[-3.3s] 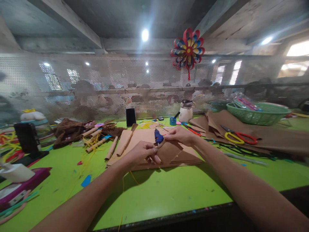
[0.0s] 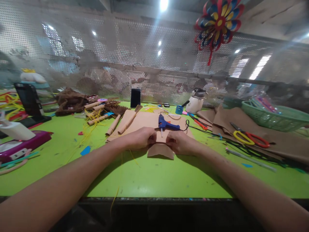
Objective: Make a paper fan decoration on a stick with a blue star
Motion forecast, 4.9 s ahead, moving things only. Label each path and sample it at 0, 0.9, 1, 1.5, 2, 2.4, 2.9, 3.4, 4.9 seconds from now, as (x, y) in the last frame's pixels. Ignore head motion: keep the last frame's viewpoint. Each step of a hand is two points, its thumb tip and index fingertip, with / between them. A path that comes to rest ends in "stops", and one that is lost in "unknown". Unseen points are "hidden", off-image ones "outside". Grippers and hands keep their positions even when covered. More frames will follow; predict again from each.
small brown paper sheet: (161, 151) (160, 150) (159, 148) (158, 148) (161, 143) (162, 145) (162, 145) (165, 150) (167, 144)
left hand: (153, 143)/(154, 144) (153, 142)/(154, 144) (155, 137)/(154, 143) (162, 139)/(158, 145) (161, 137)/(161, 139) (162, 138)/(159, 140) (164, 140)/(160, 146) (165, 141)/(154, 148) (162, 136)/(156, 139)
right hand: (169, 144)/(169, 146) (169, 148)/(171, 149) (170, 147)/(170, 148) (169, 138)/(168, 140) (167, 136)/(167, 140) (167, 136)/(167, 141) (168, 138)/(169, 143) (168, 140)/(171, 146) (175, 136)/(174, 139)

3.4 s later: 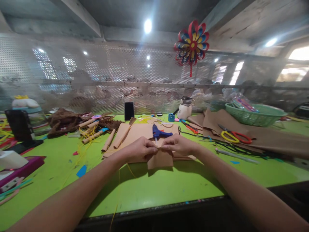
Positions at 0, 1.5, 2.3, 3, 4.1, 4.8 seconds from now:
small brown paper sheet: (160, 159) (162, 153) (169, 158) (160, 160) stops
left hand: (159, 151)/(150, 158) (157, 146)/(152, 149) (165, 151)/(166, 161) (157, 149)/(155, 154) (159, 152)/(158, 153) (157, 151)/(156, 156)
right hand: (162, 149)/(166, 155) (168, 145)/(168, 147) (170, 147)/(169, 147) (160, 152)/(159, 153) (160, 152)/(159, 153) (168, 152)/(164, 154)

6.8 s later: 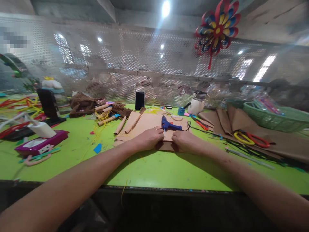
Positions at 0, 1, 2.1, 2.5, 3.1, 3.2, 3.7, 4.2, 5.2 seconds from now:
left hand: (162, 141)/(161, 142) (159, 140)/(159, 142) (164, 135)/(160, 142) (167, 135)/(161, 142) (167, 139)/(165, 144) (167, 140)/(165, 145) (163, 139)/(161, 144) (162, 141)/(160, 144) (165, 137)/(161, 144)
right hand: (175, 145)/(176, 144) (175, 144)/(177, 145) (172, 141)/(172, 142) (172, 135)/(169, 134) (171, 137)/(169, 138) (171, 138)/(168, 139) (169, 137)/(169, 140) (169, 138)/(168, 140) (170, 137)/(171, 140)

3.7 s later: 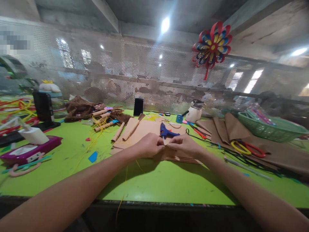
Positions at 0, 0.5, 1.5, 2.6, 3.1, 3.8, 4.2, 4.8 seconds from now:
small brown paper sheet: (165, 153) (164, 154) (167, 152) (168, 154) (168, 149) (170, 148) (171, 159) (165, 155)
left hand: (163, 147)/(161, 153) (162, 150)/(159, 153) (165, 146)/(160, 152) (170, 145)/(163, 152) (166, 145)/(161, 150) (171, 150)/(174, 156) (168, 142)/(169, 147) (162, 148)/(161, 150)
right hand: (169, 146)/(168, 148) (169, 147)/(168, 149) (170, 145)/(171, 149) (172, 143)/(176, 147) (172, 140)/(175, 144) (177, 146)/(175, 146) (171, 150)/(173, 154) (168, 149)/(169, 153)

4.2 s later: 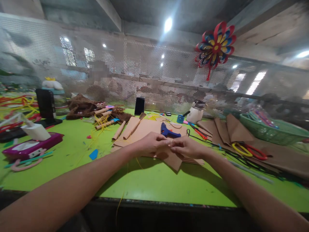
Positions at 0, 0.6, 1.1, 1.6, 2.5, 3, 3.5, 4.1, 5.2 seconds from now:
small brown paper sheet: (171, 159) (165, 155) (166, 155) (165, 154) (165, 155) (164, 153) (165, 152) (167, 149) (165, 152)
left hand: (169, 142)/(169, 147) (163, 148)/(161, 150) (162, 148)/(163, 151) (157, 149)/(158, 153) (158, 150)/(159, 152) (168, 145)/(161, 152) (167, 146)/(165, 151) (166, 145)/(166, 146) (168, 145)/(168, 149)
right hand: (172, 150)/(173, 154) (168, 149)/(169, 152) (169, 150)/(169, 151) (169, 156)/(172, 155) (173, 153)/(174, 154) (172, 146)/(171, 148) (169, 143)/(172, 150) (172, 144)/(170, 144) (171, 142)/(171, 147)

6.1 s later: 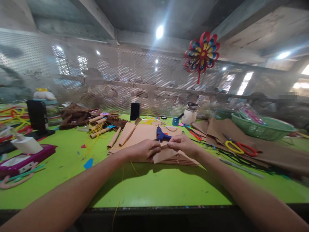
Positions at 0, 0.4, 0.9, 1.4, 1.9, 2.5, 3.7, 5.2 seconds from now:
small brown paper sheet: (165, 154) (164, 153) (165, 154) (170, 149) (167, 158) (160, 157) (161, 158) (162, 154)
left hand: (162, 151)/(159, 155) (159, 151)/(157, 156) (160, 150)/(155, 157) (161, 147)/(160, 153) (161, 142)/(163, 146) (158, 151)/(155, 154) (158, 153)/(154, 155) (159, 142)/(156, 148)
right hand: (169, 145)/(172, 149) (168, 148)/(169, 151) (169, 148)/(169, 152) (175, 146)/(166, 139) (168, 151)/(168, 155) (164, 152)/(165, 155) (165, 157)/(168, 156) (170, 149)/(169, 151)

